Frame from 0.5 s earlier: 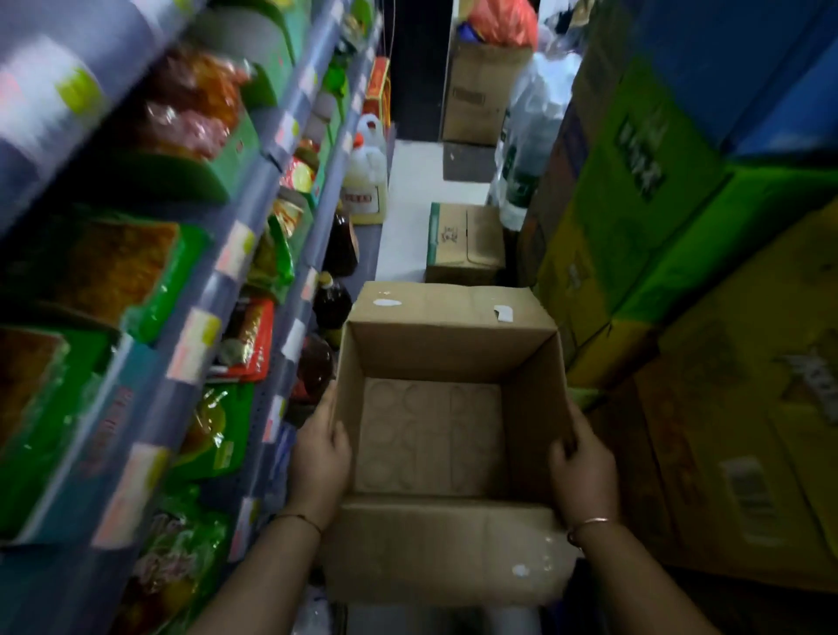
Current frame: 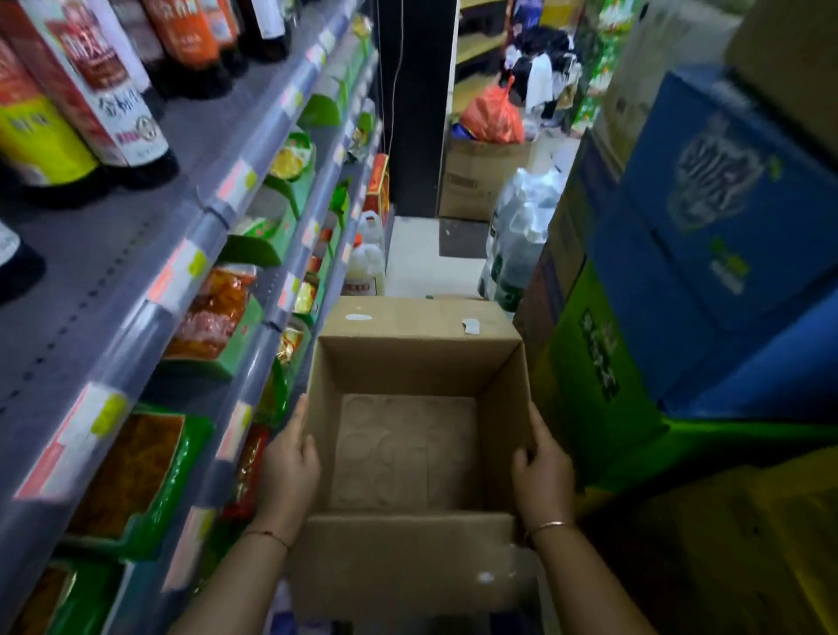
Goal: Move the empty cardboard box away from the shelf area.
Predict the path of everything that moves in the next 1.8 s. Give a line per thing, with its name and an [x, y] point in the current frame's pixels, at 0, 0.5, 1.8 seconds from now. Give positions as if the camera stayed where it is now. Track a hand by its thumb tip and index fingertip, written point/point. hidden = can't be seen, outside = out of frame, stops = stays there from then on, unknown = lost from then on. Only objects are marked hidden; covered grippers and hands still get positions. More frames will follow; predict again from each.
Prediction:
open empty brown cardboard box: [415, 445] [421, 304] [438, 250]
left hand: [307, 439]/[302, 398] [333, 294]/[327, 264] [383, 243]/[378, 225]
right hand: [523, 449]/[531, 398] [513, 304]/[514, 266] [498, 250]/[499, 228]

